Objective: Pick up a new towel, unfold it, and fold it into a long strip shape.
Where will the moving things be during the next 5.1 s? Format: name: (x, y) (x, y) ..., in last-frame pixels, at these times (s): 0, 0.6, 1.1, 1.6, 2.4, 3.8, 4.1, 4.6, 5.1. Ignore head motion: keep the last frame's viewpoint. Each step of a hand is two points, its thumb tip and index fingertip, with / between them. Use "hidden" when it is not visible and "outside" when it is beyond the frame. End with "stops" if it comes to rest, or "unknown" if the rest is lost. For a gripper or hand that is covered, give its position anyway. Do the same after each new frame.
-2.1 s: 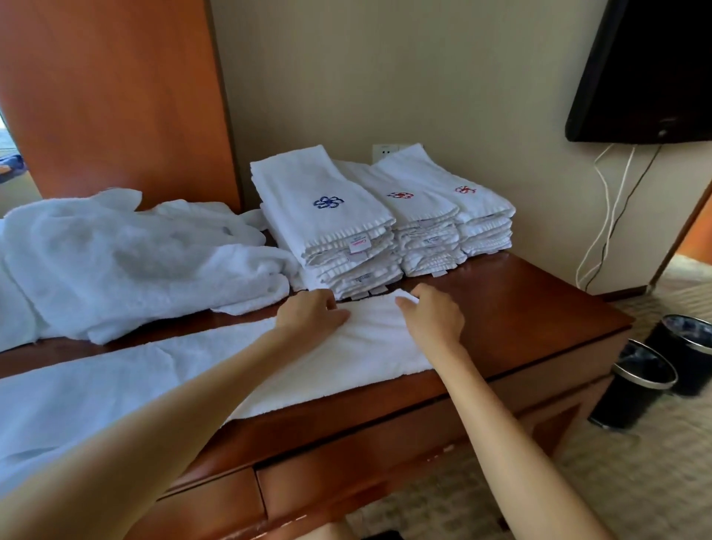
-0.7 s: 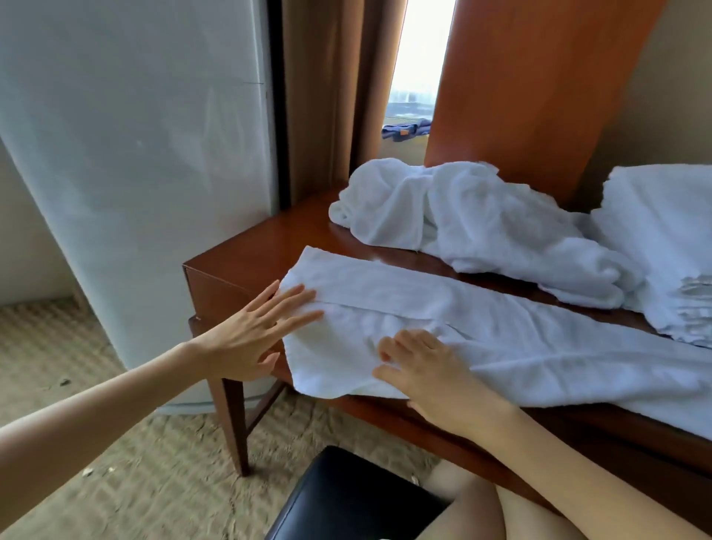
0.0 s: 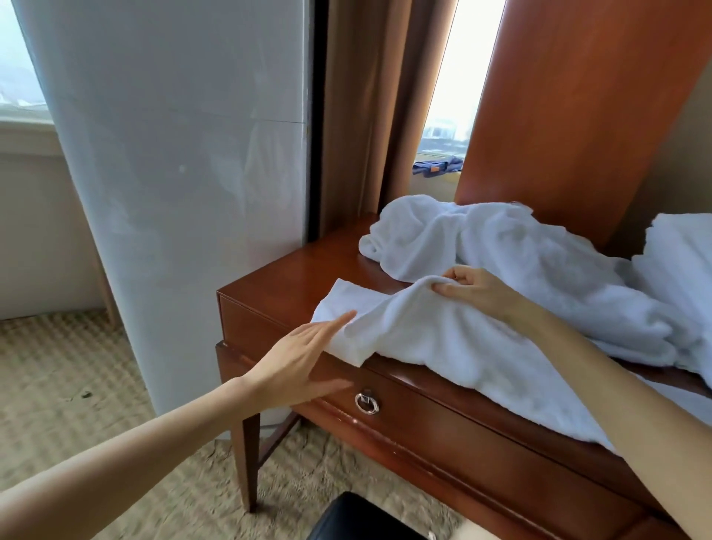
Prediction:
white towel with blue flower: (523, 373) (500, 368) (466, 370) (452, 367) (500, 370) (501, 366) (504, 367) (472, 354) (518, 374)
left hand: (354, 379)/(355, 309) (329, 344)/(327, 328) (310, 309)/(294, 335) (291, 297)/(283, 317) (336, 296)/(341, 275) outside (706, 419)/outside (596, 392)/(600, 362) (372, 305)/(370, 287)
right hand: (430, 285)/(439, 297) (369, 304)/(364, 307) (357, 281)/(360, 288) (336, 272)/(339, 279) (428, 298)/(427, 299) outside outside outside (453, 315)/(448, 296)

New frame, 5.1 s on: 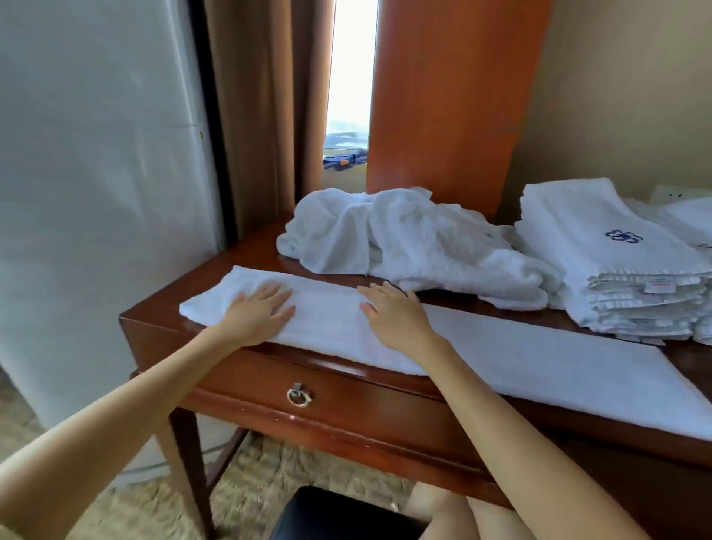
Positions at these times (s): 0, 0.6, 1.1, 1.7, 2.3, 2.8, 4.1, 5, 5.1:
white towel with blue flower: (428, 340) (423, 342) (451, 343) (517, 347) (559, 359) (567, 370) (580, 302) (636, 304) (651, 279)
left hand: (291, 303)/(288, 286) (233, 291)/(205, 283) (511, 302)/(514, 258) (470, 370)/(460, 299) (452, 365)/(490, 327) (529, 365)/(528, 327) (446, 293)/(448, 279) (579, 241)/(599, 216) (619, 205)/(650, 173)
right hand: (365, 299)/(360, 282) (304, 297)/(302, 291) (505, 240)/(478, 265) (558, 323)/(559, 302) (669, 357)/(690, 316) (571, 328)/(559, 308) (704, 345)/(700, 315) (646, 272)/(650, 240) (653, 237)/(652, 206)

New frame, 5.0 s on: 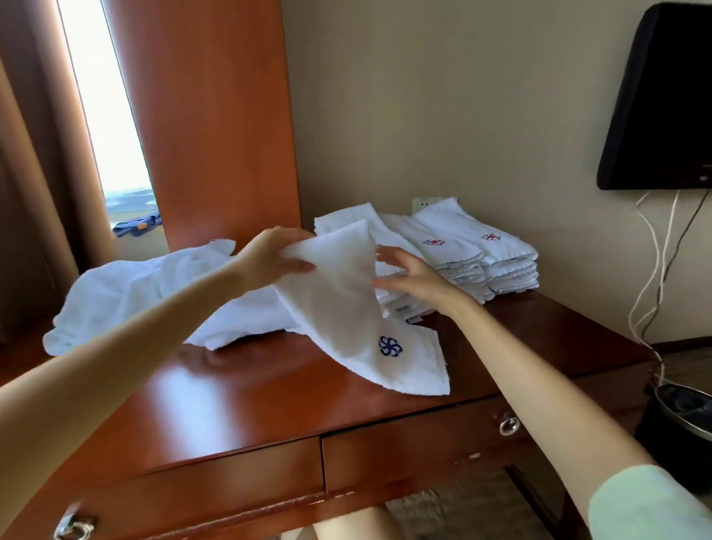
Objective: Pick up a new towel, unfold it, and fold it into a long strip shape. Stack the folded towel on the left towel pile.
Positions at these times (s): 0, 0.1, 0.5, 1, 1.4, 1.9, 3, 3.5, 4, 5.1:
white towel with blue flower: (350, 310) (356, 289) (363, 224) (366, 206) (369, 241) (364, 249) (368, 234) stops
white towel with red flower: (239, 312) (239, 312) (239, 312) (239, 312) (239, 312) (239, 312) (239, 312) (243, 318) (250, 324) (290, 347)
left hand: (312, 269)/(321, 247) (325, 238)/(334, 212) (334, 220)/(339, 227) (358, 245)/(339, 237) (358, 247)/(334, 215) (355, 251)/(339, 228) (252, 304)/(234, 276) (201, 351)/(189, 331) (232, 363)/(225, 353) (311, 349)/(303, 324)
right hand: (369, 279)/(372, 253) (358, 254)/(361, 230) (359, 155)/(361, 152) (353, 142)/(356, 143) (356, 208)/(370, 202) (331, 218)/(334, 206) (324, 243)/(320, 229) (252, 342)/(243, 299) (272, 342)/(266, 333) (367, 382)/(345, 352)

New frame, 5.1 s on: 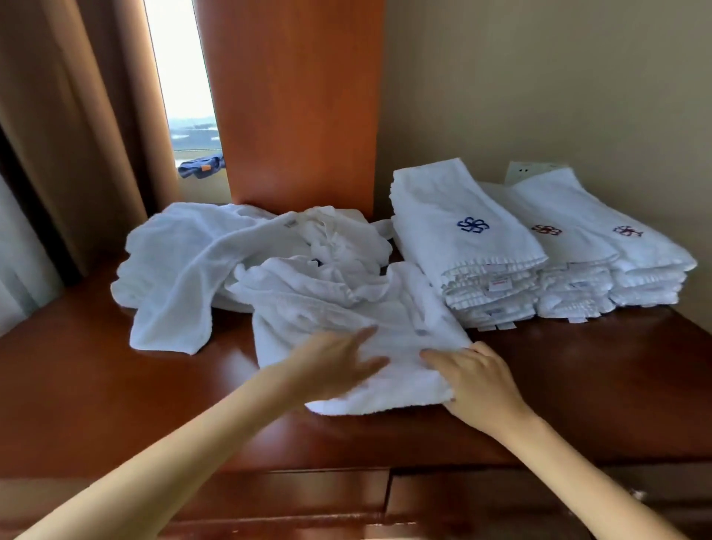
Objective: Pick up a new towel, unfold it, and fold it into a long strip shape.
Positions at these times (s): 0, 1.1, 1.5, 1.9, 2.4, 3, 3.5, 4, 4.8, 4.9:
white towel with red flower: (356, 340) (340, 316) (317, 322) (289, 329) (258, 364) (276, 383) (294, 397) (304, 399) (346, 418) (339, 426)
white towel with blue flower: (261, 245) (251, 218) (260, 251) stops
left hand: (389, 362)/(378, 322) (266, 174)/(212, 165) unknown
right hand: (446, 401)/(421, 360) (371, 300)/(359, 271) unknown

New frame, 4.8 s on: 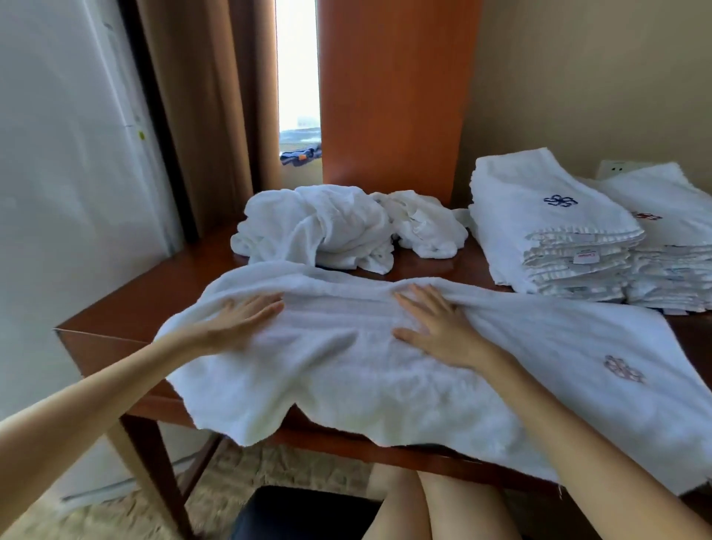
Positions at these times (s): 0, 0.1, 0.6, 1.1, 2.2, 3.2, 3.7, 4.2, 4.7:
white towel with red flower: (417, 362) (410, 367) (406, 376) (397, 373) (428, 365) (460, 374) (463, 386) (452, 370) (460, 374)
left hand: (282, 304)/(283, 299) (262, 292)/(269, 307) (326, 307)/(320, 286) (416, 304)/(421, 272) (516, 301)/(515, 290) (581, 359)/(609, 354) (618, 378)/(617, 379) (593, 321)/(589, 322) (611, 375)/(612, 372)
right hand: (393, 330)/(395, 291) (390, 342)/(387, 301) (458, 298)/(460, 285) (568, 332)/(555, 315) (645, 302)/(626, 294) (690, 360)/(680, 317) (655, 368)/(649, 335) (653, 314)/(630, 282) (669, 339)/(643, 308)

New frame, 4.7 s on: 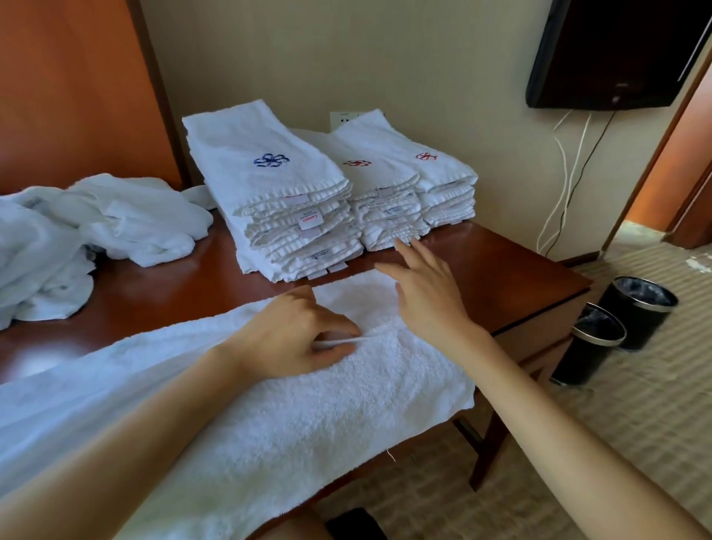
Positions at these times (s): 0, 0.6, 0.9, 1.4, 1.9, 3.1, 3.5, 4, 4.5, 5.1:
white towel with red flower: (206, 423) (138, 475) (156, 468) (135, 448) (98, 488) (85, 484) (100, 465) (111, 462) (78, 482) (71, 490)
left hand: (356, 346)/(358, 340) outside outside outside outside outside outside outside (100, 402)/(116, 330) (105, 415)/(176, 363)
right hand: (398, 280)/(374, 257) (301, 308)/(286, 281) outside/(13, 368) (32, 350)/(29, 339) (28, 406)/(23, 393) (59, 401)/(8, 404) (76, 389)/outside (211, 356)/(108, 371) (320, 316)/(273, 311) (430, 314)/(377, 287)

